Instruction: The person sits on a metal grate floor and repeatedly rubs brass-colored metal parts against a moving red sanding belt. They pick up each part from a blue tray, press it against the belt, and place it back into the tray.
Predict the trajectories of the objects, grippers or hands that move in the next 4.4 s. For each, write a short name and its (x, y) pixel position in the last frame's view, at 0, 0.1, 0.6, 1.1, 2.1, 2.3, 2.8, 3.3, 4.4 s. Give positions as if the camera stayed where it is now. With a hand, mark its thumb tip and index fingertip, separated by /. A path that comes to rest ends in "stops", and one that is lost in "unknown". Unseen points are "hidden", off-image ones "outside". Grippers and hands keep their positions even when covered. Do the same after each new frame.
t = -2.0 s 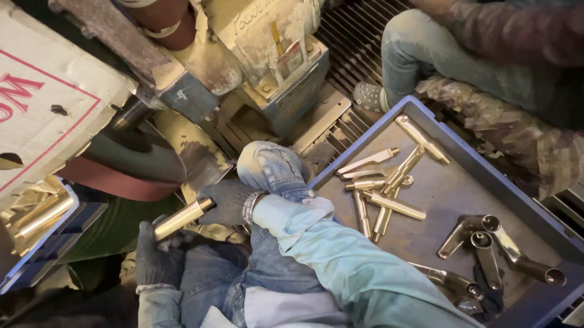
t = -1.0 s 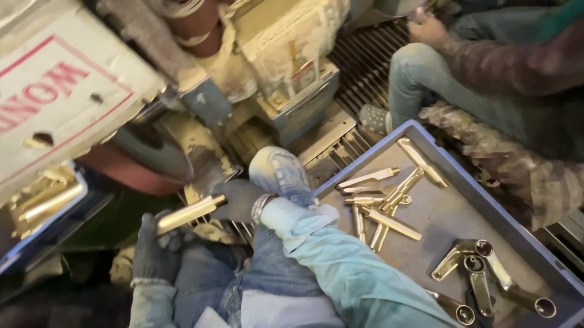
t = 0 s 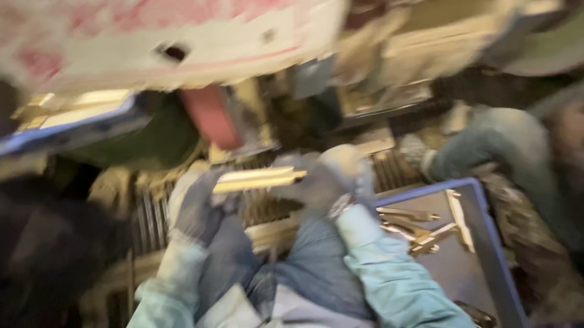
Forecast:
brass lever handle: (258, 179) (257, 178) (243, 184) (257, 187) (277, 175) (284, 167) (293, 165) (290, 163) (233, 178)
left hand: (209, 171)/(227, 172) (212, 173)/(227, 174) (199, 170)/(222, 176) (208, 166)/(235, 175) (235, 171)/(247, 165) (260, 183)/(263, 164) (272, 176)/(273, 177) (269, 173)/(272, 179) (214, 188)/(218, 191)
right hand: (276, 192)/(276, 168) (277, 192)/(280, 156) (392, 154)/(392, 112) (273, 210)/(266, 171) (287, 189)/(290, 163) (303, 179)/(302, 157) (311, 173)/(310, 159) (304, 169)/(305, 166) (247, 178)/(251, 187)

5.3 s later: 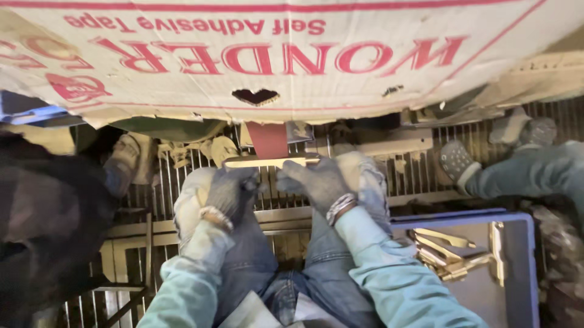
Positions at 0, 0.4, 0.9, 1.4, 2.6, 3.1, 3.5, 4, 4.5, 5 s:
brass lever handle: (271, 161) (263, 165) (316, 164) (242, 171) (252, 172) (311, 164) (242, 171) (308, 161) (267, 167) (273, 165)
left hand: (251, 167)/(251, 173) (244, 169)/(243, 174) (293, 169)/(290, 168) (224, 179)/(225, 185) (233, 179)/(235, 184) (289, 169)/(287, 168) (226, 188)/(227, 189) (284, 171)/(286, 172) (248, 177)/(254, 183) (254, 182)/(258, 181)
right hand: (288, 165)/(286, 165) (282, 167)/(279, 167) (334, 171)/(333, 166) (262, 174)/(261, 173) (271, 176)/(274, 171) (326, 171)/(322, 169) (261, 176)/(260, 178) (322, 169)/(319, 166) (284, 171)/(284, 176) (289, 169)/(291, 175)

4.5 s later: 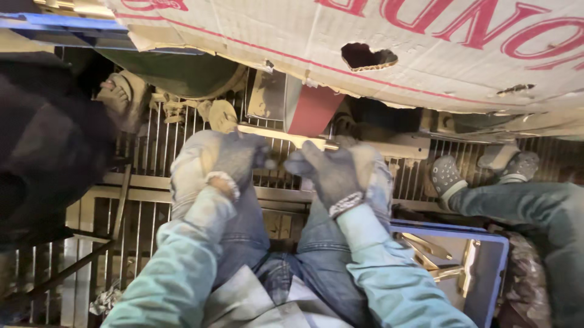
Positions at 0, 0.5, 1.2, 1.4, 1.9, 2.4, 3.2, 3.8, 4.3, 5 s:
brass lever handle: (287, 138) (291, 137) (287, 135) (264, 131) (290, 136) (345, 147) (359, 176) (288, 133) (276, 129) (263, 127)
left hand: (263, 144)/(267, 152) (265, 151)/(270, 151) (263, 142)/(266, 146) (242, 141)/(242, 148) (264, 146)/(267, 152) (319, 143)/(318, 149) (326, 177)/(331, 155) (259, 129)/(267, 133) (243, 107)/(252, 124) (213, 101)/(222, 102)
right hand: (308, 145)/(302, 151) (313, 145)/(309, 151) (306, 142)/(300, 152) (285, 138)/(280, 146) (308, 142)/(303, 151) (364, 157)/(354, 160) (375, 202)/(383, 167) (312, 142)/(305, 144) (297, 133)/(292, 135) (297, 169)/(296, 155)

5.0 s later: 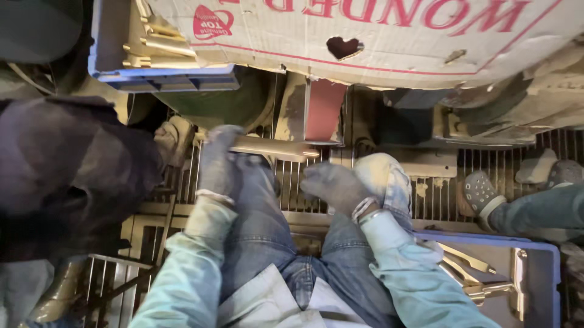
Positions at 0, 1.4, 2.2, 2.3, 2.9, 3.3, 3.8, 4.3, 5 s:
brass lever handle: hidden (454, 307) (465, 237) (416, 218) (354, 167) (332, 156) (280, 153) (346, 158) (276, 154)
small worn finger pad: hidden (322, 193) (349, 198) (347, 204) (305, 156) hidden hidden hidden hidden
left hand: (227, 131)/(235, 132) (325, 186)/(325, 195) (355, 207)/(358, 201) (360, 212)/(367, 204) (326, 170)/(330, 166) (309, 162)/(311, 156) (262, 156)/(262, 160) (324, 162)/(321, 162) (259, 158)/(259, 163)
right hand: (304, 184)/(304, 175) (435, 305)/(454, 307) (512, 241)/(490, 232) (465, 220)/(444, 209) (368, 182)/(371, 166) (346, 164)/(348, 159) (295, 158)/(298, 156) (360, 167)/(358, 163) (292, 158)/(293, 157)

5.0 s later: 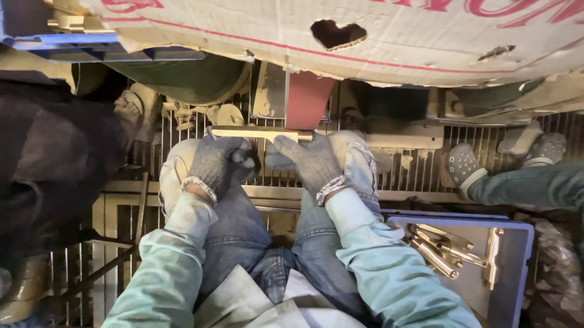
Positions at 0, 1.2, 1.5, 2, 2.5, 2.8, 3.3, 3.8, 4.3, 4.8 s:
brass lever handle: (261, 134) (266, 139) (322, 137) (315, 136) (286, 141) (343, 140) (270, 135) (329, 140) (292, 137) (295, 138)
left hand: (242, 138)/(242, 144) (246, 145)/(246, 151) (298, 146)/(300, 151) (292, 141)/(293, 146) (268, 156)/(267, 157) (313, 142)/(314, 149) (251, 144)/(251, 150) (299, 151)/(303, 154) (267, 147)/(270, 151) (274, 149)/(277, 155)
right hand: (281, 140)/(281, 137) (286, 144)/(284, 141) (340, 148)/(339, 141) (332, 144)/(331, 140) (304, 146)/(302, 145) (359, 148)/(356, 145) (290, 140)/(290, 143) (346, 145)/(342, 144) (310, 143)/(308, 147) (315, 143)/(314, 147)

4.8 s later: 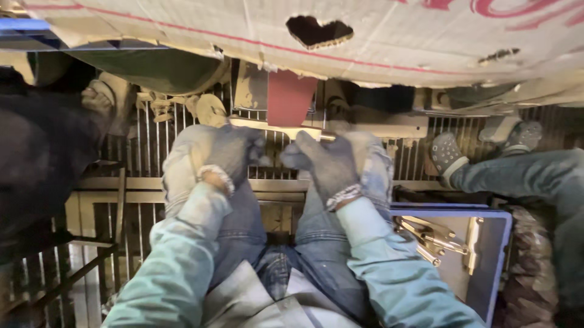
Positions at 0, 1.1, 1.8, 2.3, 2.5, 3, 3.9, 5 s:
brass lever handle: (281, 129) (257, 129) (341, 142) (340, 174) (333, 166) (322, 129) (315, 133) (327, 130)
small worn finger pad: hidden hidden (282, 126) (273, 152) (265, 145) hidden hidden hidden
left hand: (260, 141)/(262, 147) (232, 136)/(232, 144) (305, 150)/(307, 154) (302, 186)/(309, 154) (294, 174)/(301, 150) (293, 132)/(295, 135) (286, 133)/(286, 132) (298, 128)/(295, 131)
right hand: (302, 135)/(301, 139) (280, 133)/(277, 140) (362, 158)/(356, 153) (359, 200)/(366, 163) (355, 192)/(362, 154) (340, 144)/(340, 137) (330, 146)/(330, 137) (344, 142)/(338, 138)

